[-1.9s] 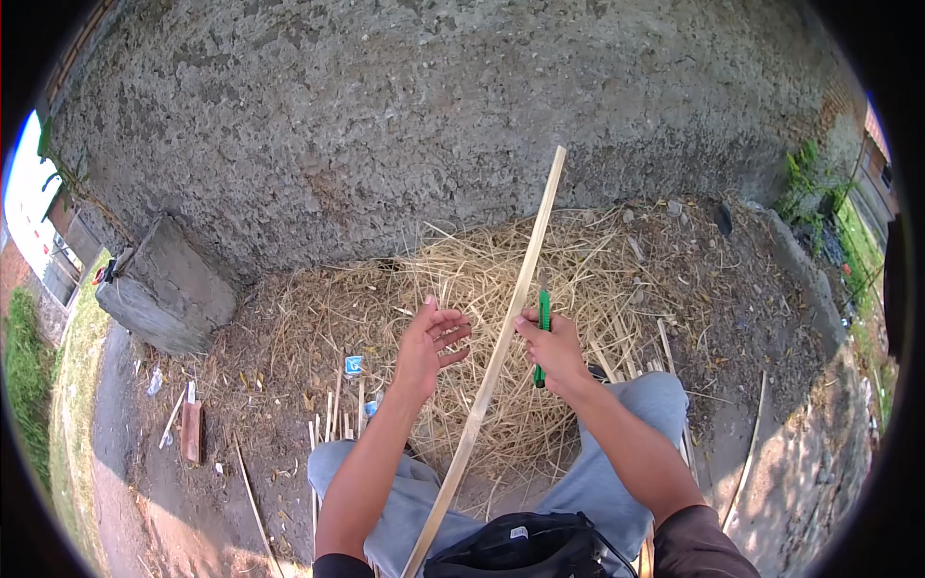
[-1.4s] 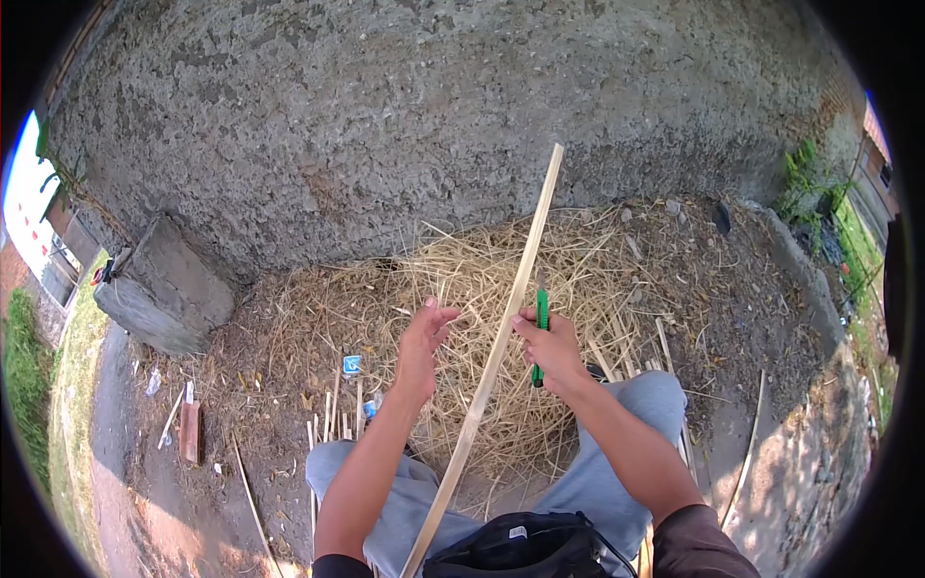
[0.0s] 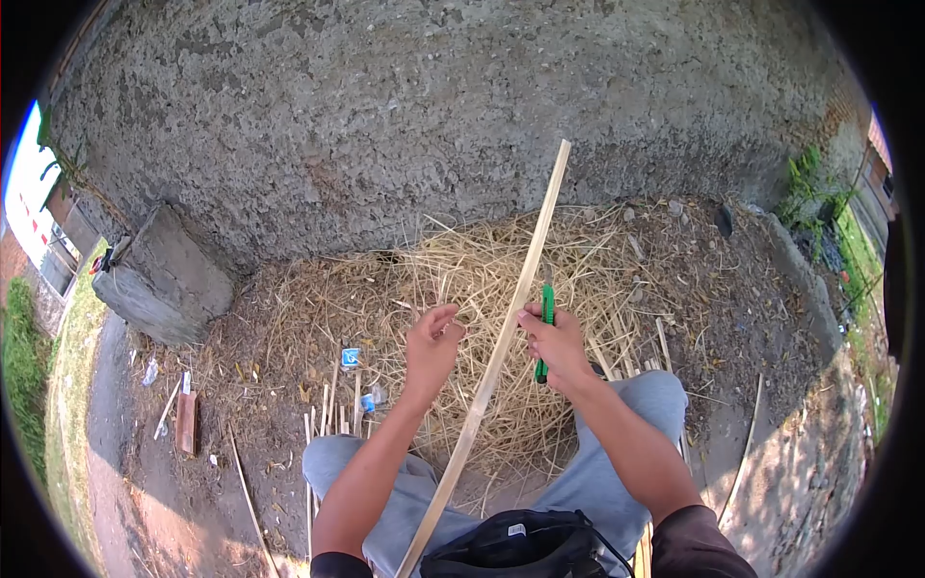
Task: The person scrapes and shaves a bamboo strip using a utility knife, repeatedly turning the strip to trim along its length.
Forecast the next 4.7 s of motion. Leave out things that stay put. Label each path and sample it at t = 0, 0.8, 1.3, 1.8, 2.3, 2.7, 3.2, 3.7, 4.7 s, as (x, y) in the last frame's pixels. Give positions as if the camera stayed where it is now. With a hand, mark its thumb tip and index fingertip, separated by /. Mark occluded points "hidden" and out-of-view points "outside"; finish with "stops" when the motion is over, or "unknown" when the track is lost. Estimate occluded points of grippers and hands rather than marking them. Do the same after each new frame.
long flat bamboo strip: (494, 367) (490, 365) (488, 366) (489, 359) (493, 359) (499, 352) (471, 357) (475, 368) (468, 376)
green utility knife: (546, 328) (537, 330) (534, 332) (533, 328) (528, 331) (534, 327) (498, 370) (501, 385) (508, 348)
left hand: (453, 329)/(455, 307) (490, 327)/(494, 336) (472, 328)/(473, 328) (499, 368)/(485, 353) (494, 359)/(500, 363) (474, 413)/(493, 443) (483, 423)/(457, 435) (486, 421)/(461, 434) (464, 444)/(457, 446)
right hand: (521, 314)/(522, 314) (512, 319)/(513, 321) (508, 322)/(511, 322) (506, 319)/(508, 324) (499, 318)/(499, 333) (504, 317)/(508, 325) (498, 379)/(502, 362) (507, 388)/(514, 387) (521, 343)/(524, 346)

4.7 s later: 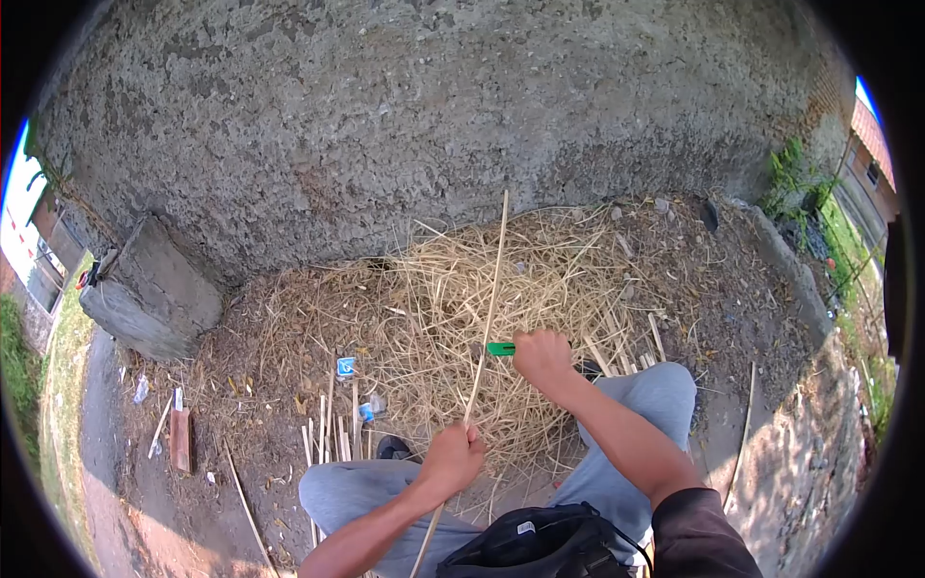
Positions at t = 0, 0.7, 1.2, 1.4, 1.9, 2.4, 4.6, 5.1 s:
long flat bamboo strip: (477, 379) (479, 416) (440, 410) (424, 408) (480, 352) (484, 361) (404, 420) (415, 331)
green utility knife: (513, 348) (545, 307) (557, 301) (562, 299) (512, 394) (510, 389) (553, 309) (605, 284)
left hand: (477, 446)/(470, 449) (429, 533)/(422, 533) unknown
right hand: (526, 343)/(529, 346) (554, 315)/(554, 317) unknown

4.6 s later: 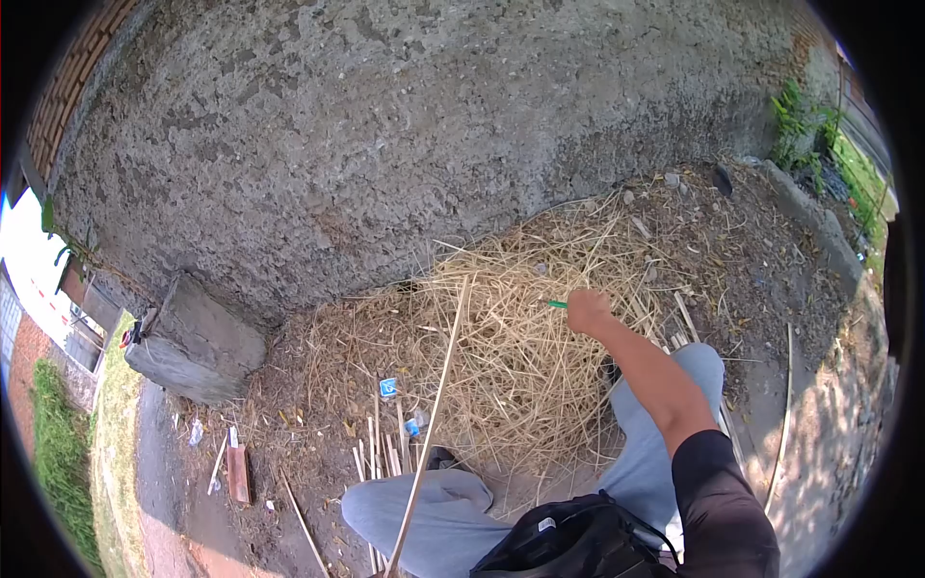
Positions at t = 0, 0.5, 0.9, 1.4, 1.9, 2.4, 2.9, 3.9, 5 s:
long flat bamboo strip: (432, 428) (427, 347) (492, 323) (490, 330) (486, 327) (476, 324) (473, 327) (475, 334) (494, 333)
green utility knife: (567, 306) (591, 279) (608, 262) (609, 270) (614, 270) (606, 272) (606, 270) (554, 321) (558, 310)
left hand: outside (370, 453)/(359, 449) (434, 361)/(421, 352) (444, 379)/(428, 372) (448, 368)/(426, 352) (437, 358)/(418, 349) (437, 356)/(420, 352) (459, 354)/(443, 343) (466, 352)/(462, 361)
right hand: (578, 317)/(582, 313) (561, 258)/(551, 278) (584, 243)/(573, 247) (577, 256)/(576, 266) (581, 252)/(584, 269) (578, 256)/(579, 273) (577, 261)/(576, 276) (516, 329)/(516, 328) (521, 317)/(523, 324)

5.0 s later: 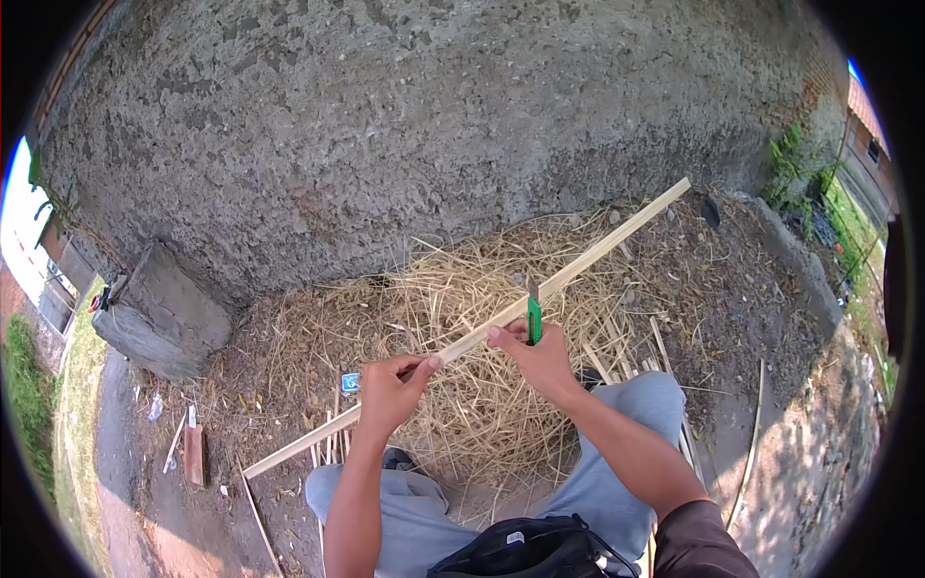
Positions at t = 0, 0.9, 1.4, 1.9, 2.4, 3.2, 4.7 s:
long flat bamboo strip: (465, 344) (473, 352) (469, 356) (476, 352) (477, 349) (495, 334) (484, 328)
green utility knife: (535, 327) (542, 330) (546, 329) (549, 326) (546, 326) (522, 338) (560, 313)
left hand: (434, 360)/(429, 369) (446, 385)/(439, 364) (432, 365)/(433, 365) (413, 359)/(421, 372) (444, 391)/(421, 390) (479, 375)/(465, 377) (446, 359)/(437, 352)
right hand: (495, 330)/(496, 337) (509, 323)/(507, 332) (511, 323)/(511, 329) (514, 320)/(513, 326) (512, 321)/(511, 328) (486, 339)/(486, 348) (531, 295)/(529, 310)

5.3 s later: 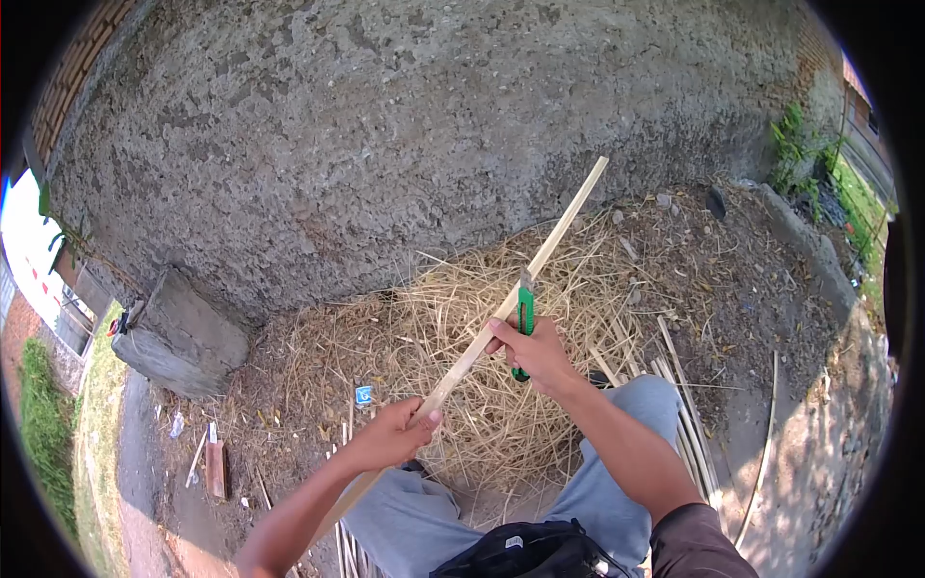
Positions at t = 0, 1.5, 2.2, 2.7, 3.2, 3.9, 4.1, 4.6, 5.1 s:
long flat bamboo strip: (467, 360) (469, 369) (459, 361) (456, 367) (451, 372) (456, 381) (456, 386) (463, 401) (455, 439)
green utility knife: (525, 325) (506, 379) (506, 365) (499, 373) (491, 375) (498, 380) (497, 378) (515, 354) (523, 354)
left hand: (438, 410)/(434, 429) (484, 419)/(471, 430) (476, 421)/(452, 417) (477, 416)/(454, 425) (462, 419)/(447, 422) (460, 434)/(451, 432) (458, 436)/(454, 431) (454, 470)/(448, 463) (426, 548)/(420, 544)
right hand: (493, 322)/(490, 335) (501, 381)/(502, 378) (498, 362)/(501, 364) (485, 371)/(494, 373) (478, 379)/(477, 372) (488, 380)/(494, 383) (488, 379)/(493, 382) (504, 352)/(508, 357) (515, 350)/(518, 356)

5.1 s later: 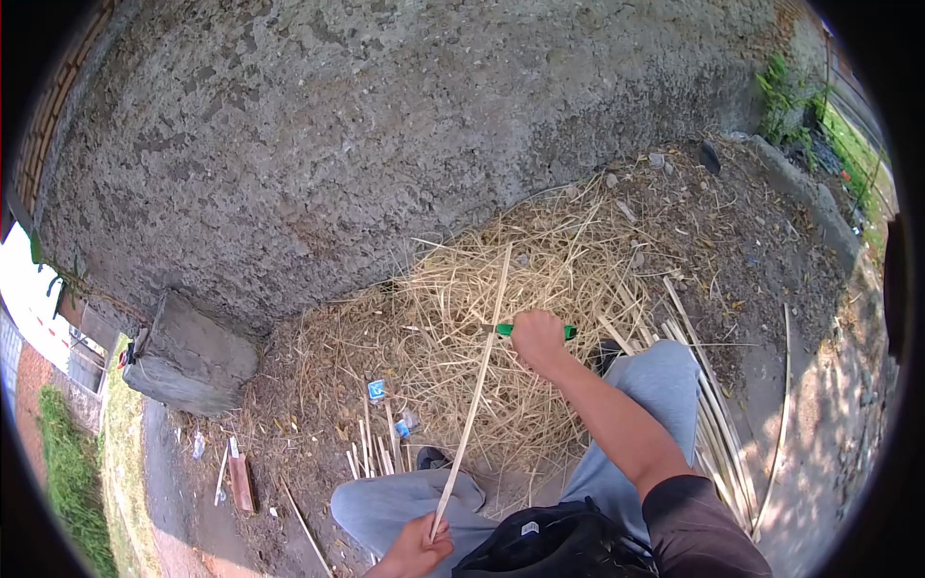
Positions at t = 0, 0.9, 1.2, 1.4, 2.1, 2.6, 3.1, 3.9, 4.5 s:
long flat bamboo strip: (468, 426) (454, 442) (449, 447) (441, 415) (422, 407) (448, 378) (444, 393) (449, 365) (449, 368)
green utility knife: (529, 331) (537, 329) (540, 328) (524, 340) (519, 334) (517, 327) (505, 380) (496, 378) (499, 346)

